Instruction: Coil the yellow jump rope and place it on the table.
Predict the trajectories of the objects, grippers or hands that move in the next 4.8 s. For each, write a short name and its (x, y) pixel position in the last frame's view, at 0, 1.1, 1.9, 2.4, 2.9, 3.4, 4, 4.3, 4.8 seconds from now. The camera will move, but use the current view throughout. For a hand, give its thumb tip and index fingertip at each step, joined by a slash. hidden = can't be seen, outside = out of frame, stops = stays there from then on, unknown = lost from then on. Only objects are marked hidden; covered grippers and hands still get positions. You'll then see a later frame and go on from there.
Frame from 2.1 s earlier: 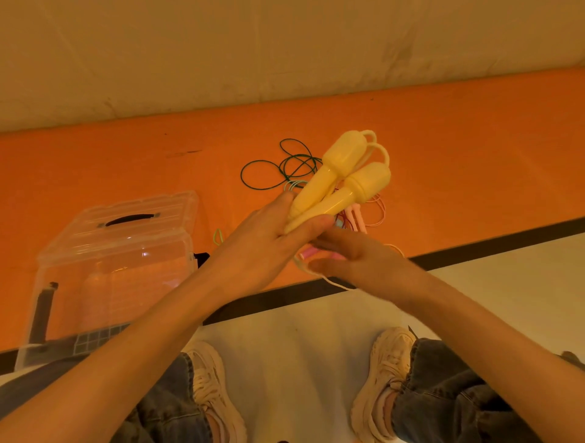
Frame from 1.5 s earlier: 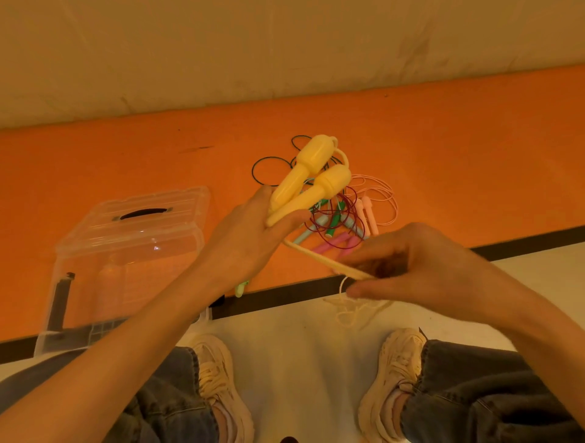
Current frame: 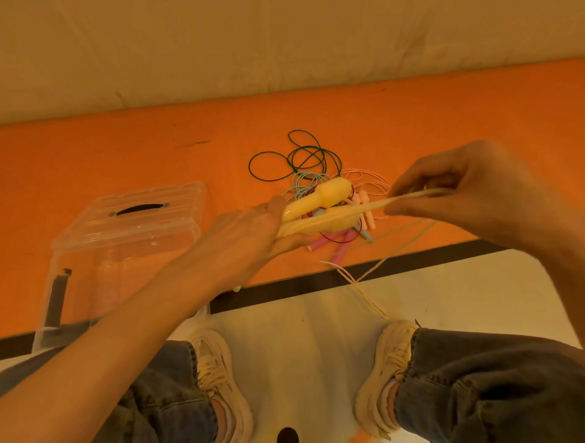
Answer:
yellow jump rope: (314, 210) (372, 279) (375, 247) (268, 135) (260, 141) (251, 149) (302, 204) (301, 220) (317, 255)
left hand: (313, 242)/(291, 213) (376, 304)/(361, 189) (364, 293)/(345, 241) (282, 162)/(275, 164) (272, 161)/(265, 167) (264, 169)/(244, 165) (309, 236)/(291, 215) (301, 241)/(276, 214) (306, 268)/(300, 219)
right hand: (392, 213)/(383, 205) (385, 128)/(381, 125) (372, 153)/(367, 152) (370, 184)/(364, 186) (360, 247)/(343, 251) (393, 243)/(378, 248) (430, 189)/(404, 212) (400, 231)/(375, 234) (414, 136)/(404, 132)

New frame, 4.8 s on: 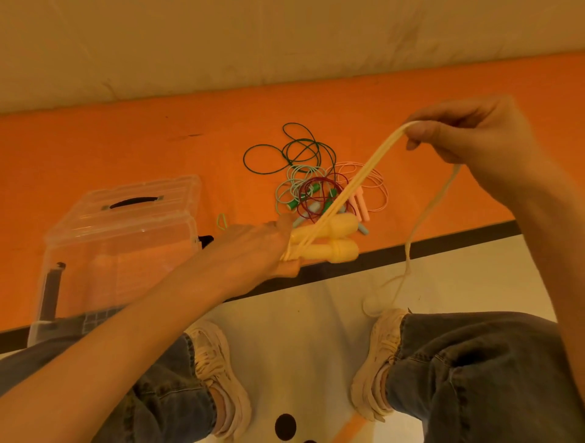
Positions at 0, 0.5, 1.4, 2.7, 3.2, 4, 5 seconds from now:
yellow jump rope: (315, 242) (369, 277) (309, 157) (239, 147) (281, 189) (295, 232) (358, 240)
left hand: (304, 256)/(298, 208) (348, 294)/(348, 204) (320, 200)/(300, 176) (257, 173)/(231, 159) (300, 228)/(256, 189) (290, 252)/(278, 220) (342, 274)/(345, 213)
right hand: (411, 124)/(400, 120) (375, 136)/(370, 130) (369, 155)/(368, 159) (382, 204)/(374, 210) (412, 194)/(391, 215) (386, 141)/(378, 144) (352, 175)/(355, 182)

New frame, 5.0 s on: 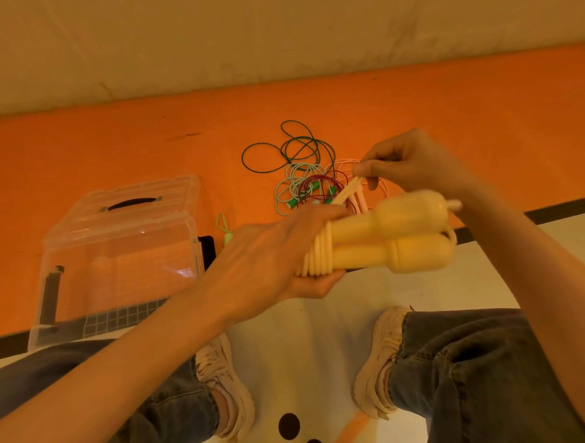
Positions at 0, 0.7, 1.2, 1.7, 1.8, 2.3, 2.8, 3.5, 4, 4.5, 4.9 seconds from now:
yellow jump rope: (361, 239) (285, 176) (285, 180) (308, 203) (310, 204) (258, 186) (299, 248) (335, 259) (284, 162) (252, 160) (263, 172)
left hand: (346, 274)/(347, 212) (294, 203)/(273, 185) (299, 209)/(282, 178) (317, 233)/(289, 200) (317, 232)/(293, 200) (262, 207)/(239, 186) (293, 263)/(294, 236) (326, 285)/(342, 203) (297, 188)/(283, 161) (271, 172)/(252, 163) (285, 189)/(265, 173)
right hand: (353, 173)/(356, 180) (353, 235)/(334, 240) (351, 240)/(336, 249) (339, 230)/(329, 248) (340, 228)/(329, 246) (403, 181)/(394, 183) (411, 122)/(405, 104) (376, 151)/(372, 147) (369, 162)/(363, 161) (358, 208)/(359, 225) (362, 226)/(348, 242)

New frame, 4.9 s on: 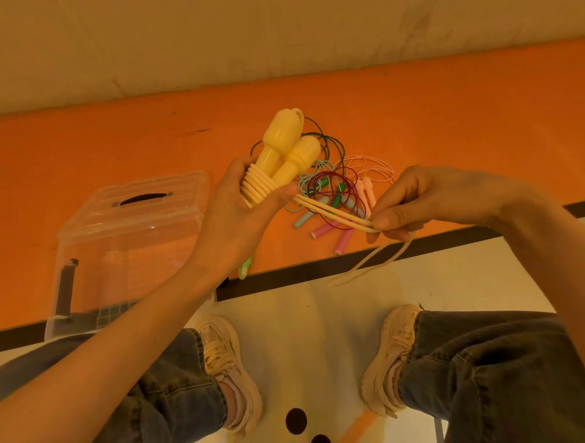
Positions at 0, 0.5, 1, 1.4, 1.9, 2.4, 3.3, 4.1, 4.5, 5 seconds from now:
yellow jump rope: (275, 166) (304, 191) (283, 195) (321, 242) (350, 272) (344, 237) (267, 159) (256, 163) (285, 205) (309, 240)
left hand: (296, 184)/(276, 168) (322, 220)/(292, 182) (286, 208)/(267, 185) (325, 255)/(323, 225) (349, 288)/(333, 265) (341, 242)/(342, 195) (292, 171)/(273, 157) (280, 184)/(248, 150) (311, 234)/(277, 191) (320, 249)/(304, 227)
right hand: (375, 221)/(360, 238) (361, 233)/(352, 255) (420, 169)/(407, 169) (391, 131)/(384, 131) (364, 136)/(360, 139) (366, 150)/(368, 157) (355, 206)/(348, 220) (389, 211)/(374, 226) (390, 193)/(373, 205) (388, 159)/(374, 149)

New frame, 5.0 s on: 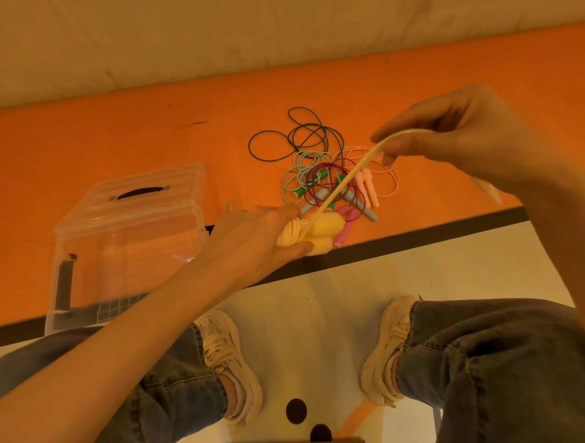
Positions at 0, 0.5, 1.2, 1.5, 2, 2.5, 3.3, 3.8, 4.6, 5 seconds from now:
yellow jump rope: (304, 232) (347, 261) (312, 175) (276, 155) (256, 154) (237, 149) (298, 214) (305, 243) (331, 209) (265, 139)
left hand: (316, 241)/(300, 219) (356, 293)/(351, 235) (344, 206)/(316, 164) (308, 171)/(282, 142) (290, 163)/(264, 143) (266, 162)/(237, 142) (308, 231)/(285, 204) (312, 255)/(304, 222) (353, 249)/(333, 168) (299, 147)/(273, 131)
right hand: (384, 147)/(370, 137) (360, 144)/(354, 138) (364, 143)/(358, 142) (351, 160)/(345, 159) (355, 185)/(338, 177) (388, 203)/(387, 222) (368, 206)/(352, 223) (380, 140)/(365, 125) (372, 138)/(365, 134) (354, 163)/(344, 158)

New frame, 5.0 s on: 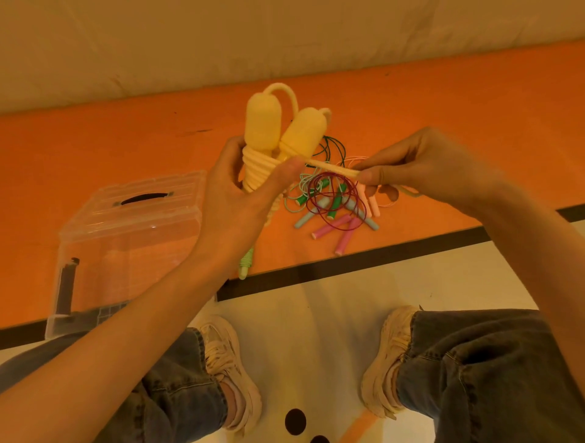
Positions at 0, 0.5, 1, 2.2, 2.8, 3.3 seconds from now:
yellow jump rope: (272, 151) (265, 162) (294, 177) (304, 206) (302, 197) (302, 195)
left hand: (306, 159)/(280, 144) (291, 165)/(266, 154) (316, 201)/(286, 160) (322, 228)/(290, 197) (324, 220)/(289, 190) (326, 218)/(294, 191)
right hand: (358, 175)/(348, 170) (350, 197)/(345, 214) (329, 203)/(314, 214) (339, 162)/(330, 162) (336, 139)/(330, 137) (333, 160)/(324, 135)

